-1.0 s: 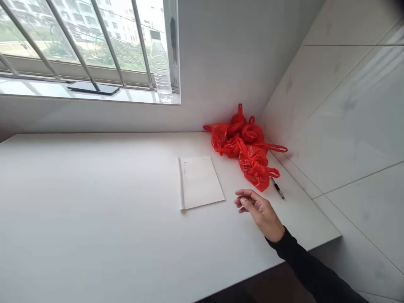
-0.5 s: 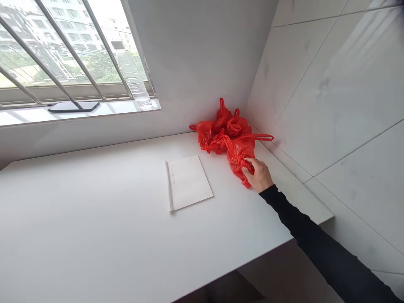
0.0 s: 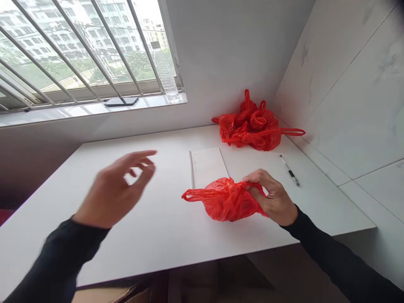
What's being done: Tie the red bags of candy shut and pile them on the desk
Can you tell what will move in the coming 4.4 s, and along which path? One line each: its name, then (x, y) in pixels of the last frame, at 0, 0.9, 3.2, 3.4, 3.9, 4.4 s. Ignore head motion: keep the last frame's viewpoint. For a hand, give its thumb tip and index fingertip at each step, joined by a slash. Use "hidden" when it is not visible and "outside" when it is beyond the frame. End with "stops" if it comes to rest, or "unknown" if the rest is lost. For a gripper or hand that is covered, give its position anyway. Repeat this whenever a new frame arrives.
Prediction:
red plastic candy bag: (227, 200) (220, 210) (200, 224) (202, 229) (193, 231) (200, 233)
right hand: (251, 186)/(244, 186) (236, 203)/(233, 193) (225, 217)/(222, 212) (221, 222)/(214, 218) (212, 216)/(219, 223) (227, 238)/(223, 231)

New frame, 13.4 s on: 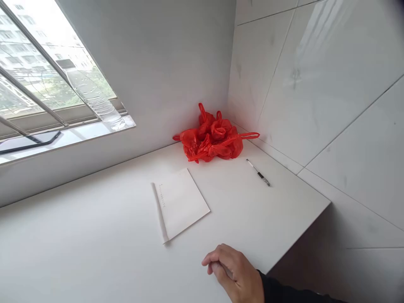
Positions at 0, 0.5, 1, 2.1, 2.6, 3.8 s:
red plastic candy bag: (207, 150) (207, 150) (207, 150) (218, 220) (215, 261) (207, 275)

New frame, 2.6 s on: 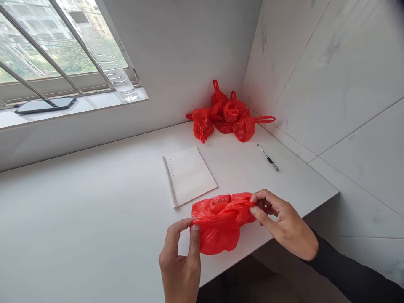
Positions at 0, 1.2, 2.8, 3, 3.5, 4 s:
red plastic candy bag: (219, 225) (212, 233) (203, 265) (210, 260) (203, 259) (211, 262)
left hand: (197, 229)/(196, 224) (166, 240)/(166, 236) (182, 243)/(179, 271) (181, 243)/(177, 246) (176, 246)/(175, 256) (182, 252)/(184, 272)
right hand: (253, 208)/(252, 211) (252, 209)/(250, 212) (237, 274)/(227, 276) (244, 245)/(231, 247) (210, 244)/(207, 249) (238, 254)/(232, 263)

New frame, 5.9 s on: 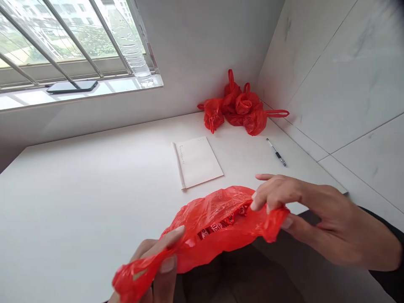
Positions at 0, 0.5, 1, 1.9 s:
red plastic candy bag: (213, 227) (237, 241) (215, 240) (212, 231)
right hand: (279, 222)/(273, 221) (251, 235)/(254, 238) (234, 218)/(233, 208) (211, 200)/(207, 201)

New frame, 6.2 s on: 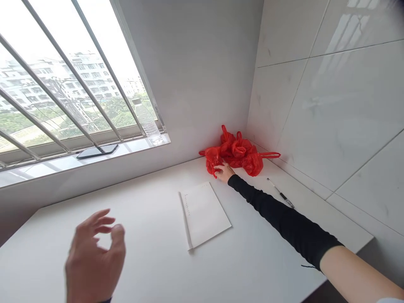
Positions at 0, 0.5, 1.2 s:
red plastic candy bag: (213, 159) (230, 193) (247, 247)
left hand: (137, 215)/(127, 202) (223, 200)/(226, 203) (232, 272)/(225, 248)
right hand: (214, 167)/(215, 164) (243, 209)/(233, 203) (259, 231)/(249, 211)

